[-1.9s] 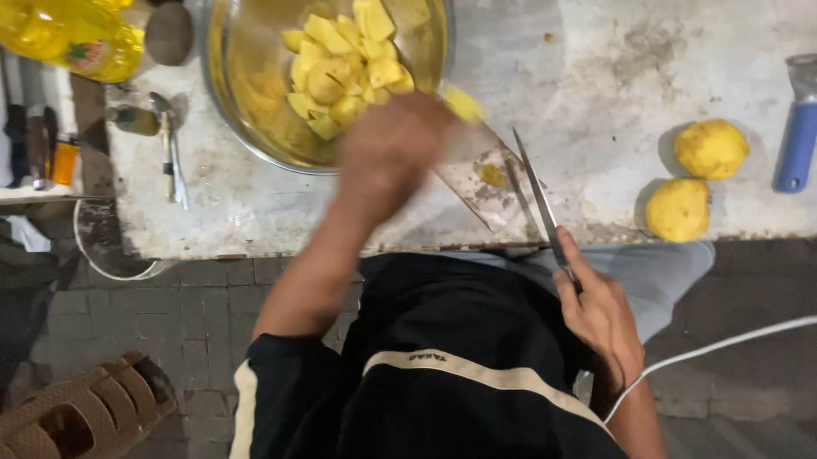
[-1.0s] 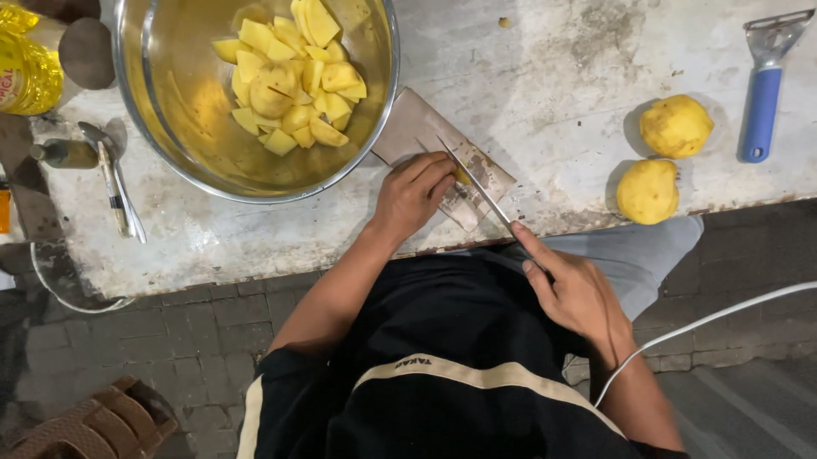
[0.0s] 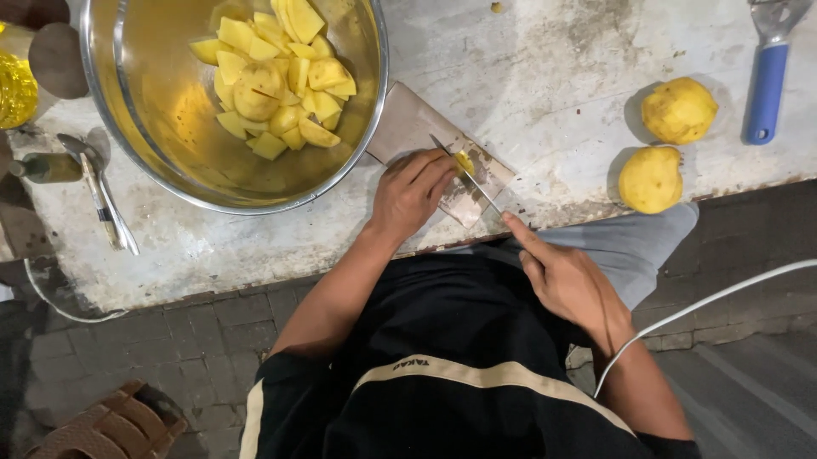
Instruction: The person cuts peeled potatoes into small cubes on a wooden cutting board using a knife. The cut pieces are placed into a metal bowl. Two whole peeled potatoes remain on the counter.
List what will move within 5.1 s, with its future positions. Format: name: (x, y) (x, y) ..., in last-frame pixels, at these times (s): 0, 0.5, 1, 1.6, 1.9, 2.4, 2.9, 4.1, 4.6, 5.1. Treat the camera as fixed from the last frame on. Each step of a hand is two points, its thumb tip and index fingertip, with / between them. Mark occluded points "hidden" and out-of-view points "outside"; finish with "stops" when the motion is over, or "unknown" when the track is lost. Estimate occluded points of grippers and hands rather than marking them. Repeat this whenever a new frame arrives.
kitchen knife with black handle: (493, 204) (497, 212) (512, 233) (554, 244) (524, 233) (541, 227) (521, 224) (508, 220) (504, 226) (507, 227)
yellow potato chunk: (462, 163) (477, 165) (486, 152) (500, 149) hidden hidden hidden hidden hidden hidden
yellow potato chunk: hidden hidden hidden hidden hidden hidden hidden (461, 169) (451, 185) (465, 176)
left hand: (454, 167)/(459, 161) (476, 158)/(487, 151) (475, 157)/(484, 148) (469, 154)/(482, 161) (349, 103)/(291, 67) (434, 191)/(453, 194) (318, 90)/(315, 78) (460, 186)/(468, 176) (452, 193)/(455, 174) (467, 190)/(466, 177)
right hand: (531, 260)/(508, 214) (528, 265)/(508, 221) (551, 299)/(533, 251) (573, 300)/(571, 254) (553, 288)/(544, 243) (557, 281)/(558, 231) (543, 278)/(538, 230) (530, 271)/(521, 223) (525, 277)/(517, 227) (528, 280)/(522, 237)

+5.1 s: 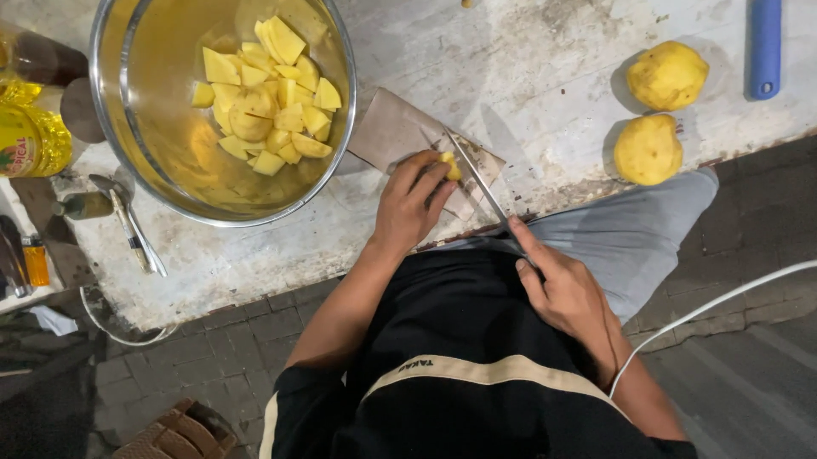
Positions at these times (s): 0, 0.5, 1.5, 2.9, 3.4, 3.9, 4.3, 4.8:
kitchen knife with black handle: (498, 212) (486, 213) (476, 201) (478, 213) (476, 211) (476, 206) (495, 226) (490, 224)
yellow potato chunk: (449, 166) (448, 165) (451, 162) (438, 175) (443, 167) (447, 166) (454, 190) hidden
left hand: (453, 179)/(450, 166) (454, 177)/(452, 165) (453, 173)/(450, 168) (442, 185)/(438, 179) (441, 175)/(446, 173) (443, 175)/(449, 167) (448, 180)/(449, 179) (466, 188)/(464, 189)
right hand: (525, 263)/(513, 220) (512, 267)/(499, 224) (507, 265)/(487, 211) (506, 265)/(491, 223) (507, 264)/(486, 220) (508, 265)/(484, 216) (537, 282)/(512, 238) (532, 279)/(505, 233)

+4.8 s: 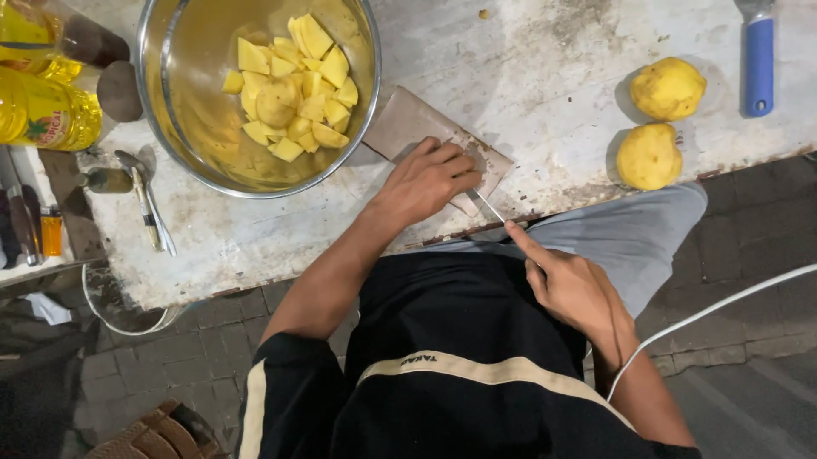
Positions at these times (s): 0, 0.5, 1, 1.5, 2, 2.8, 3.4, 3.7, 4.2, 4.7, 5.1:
kitchen knife with black handle: (495, 213) (557, 243) (531, 197) (518, 198) (511, 201) (502, 200) (530, 186) (522, 181) (524, 186) (510, 195) (502, 211)
left hand: (474, 178)/(472, 180) (438, 178)/(457, 171) (255, 80)/(222, 55) (279, 122)/(281, 87) (328, 96)/(321, 49) (242, 68)/(253, 39) (227, 55)/(240, 55) (303, 122)/(294, 75) (273, 90)/(258, 67) (451, 178)/(444, 155) (464, 185)/(470, 162)
right hand: (534, 267)/(509, 222) (597, 306)/(576, 256) (548, 249)/(555, 202) (533, 249)/(540, 203) (524, 249)/(531, 201) (523, 245)/(522, 205) (532, 238)/(554, 191) (529, 236)/(546, 189) (527, 237)/(547, 191) (521, 240)/(519, 199) (524, 262)/(516, 222)

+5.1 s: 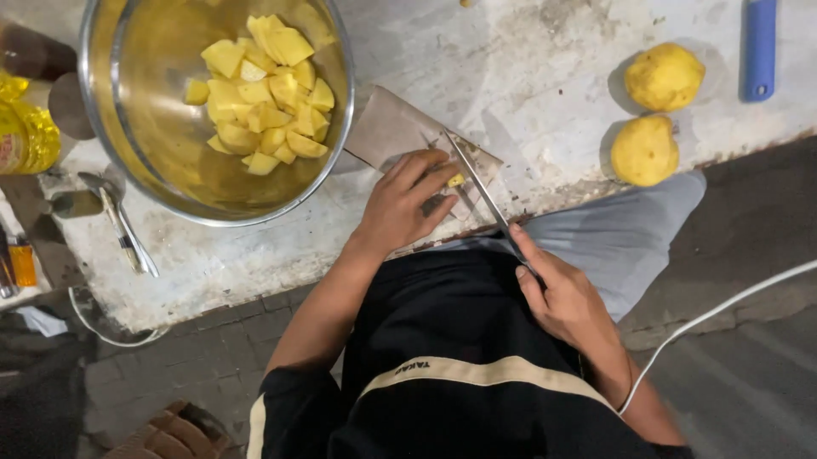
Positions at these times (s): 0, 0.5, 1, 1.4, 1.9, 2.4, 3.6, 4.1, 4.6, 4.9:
kitchen knife with black handle: (499, 218) (499, 222) (490, 208) (489, 208) (500, 220) (499, 224) (500, 222) (492, 222) (478, 208) (477, 210)
yellow potato wedge: (453, 179) (456, 171) (464, 164) (459, 168) (458, 171) (461, 165) (458, 169) (462, 164) stops
right hand: (524, 270)/(514, 230) (527, 279)/(515, 235) (522, 264)/(503, 218) (521, 263)/(502, 214) (528, 277)/(509, 227) (532, 282)/(512, 234) (528, 278)/(508, 230) (529, 279)/(506, 231) (513, 262)/(490, 215) (511, 263)/(491, 216)

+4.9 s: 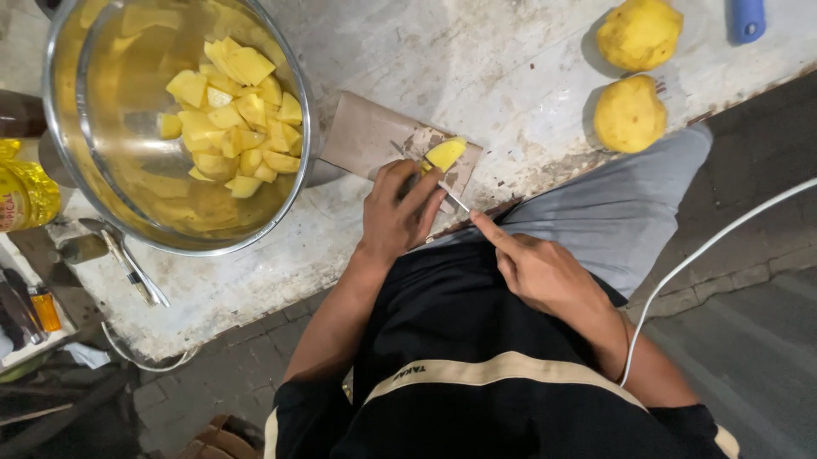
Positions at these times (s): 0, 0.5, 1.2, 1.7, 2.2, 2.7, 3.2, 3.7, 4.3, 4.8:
kitchen knife with black handle: (461, 205) (509, 242) (547, 211) (527, 204) (507, 195) (486, 202) (486, 199) (489, 201) (483, 211) (475, 216)
left hand: (440, 191)/(440, 174) (437, 190)/(437, 166) (456, 171)/(440, 139) (438, 183)/(437, 157) (177, 142)/(144, 121) (187, 143)/(205, 132) (429, 185)/(440, 182) (436, 184)/(442, 178) (436, 192)/(438, 187) (444, 188)/(441, 182)
right hand: (502, 254)/(475, 209) (560, 300)/(528, 255) (570, 259)/(561, 212) (546, 254)/(549, 199) (531, 244)/(529, 188) (512, 251)/(509, 196) (510, 243)/(497, 197) (516, 248)/(503, 204) (516, 259)/(498, 218) (514, 275)/(491, 228)

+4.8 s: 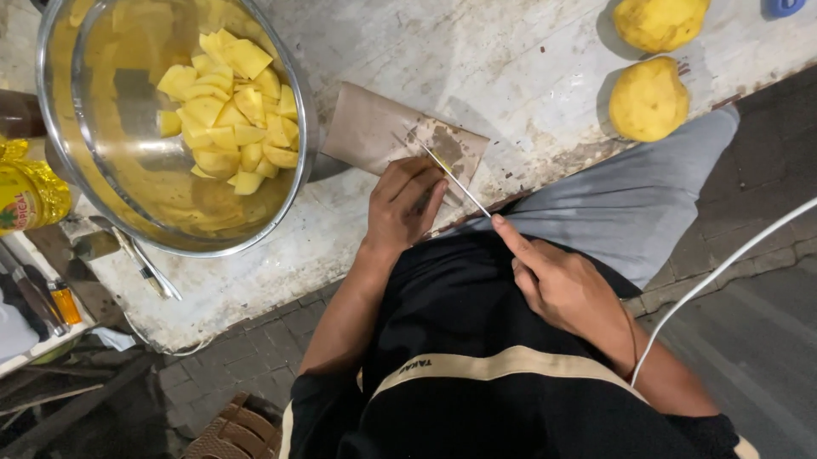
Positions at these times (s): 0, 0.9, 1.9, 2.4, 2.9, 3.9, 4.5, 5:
kitchen knife with black handle: (481, 208) (468, 200) (470, 218) (468, 213) (459, 208) (559, 199) (506, 199) (508, 188)
yellow potato chunk: (439, 166) (440, 164) (421, 189) (426, 175) (427, 173) hidden hidden hidden
left hand: (448, 180)/(446, 174) (436, 179)/(436, 164) (420, 207)/(425, 200) (432, 190)/(434, 182) (431, 187)/(430, 180) (236, 188)/(215, 162) (220, 177)/(199, 152) (309, 226)/(305, 214)
right hand: (522, 269)/(498, 220) (506, 260)/(485, 208) (513, 271)/(485, 221) (509, 269)/(481, 223) (501, 264)/(474, 215) (587, 251)/(580, 203) (538, 248)/(526, 204) (531, 238)/(525, 190)

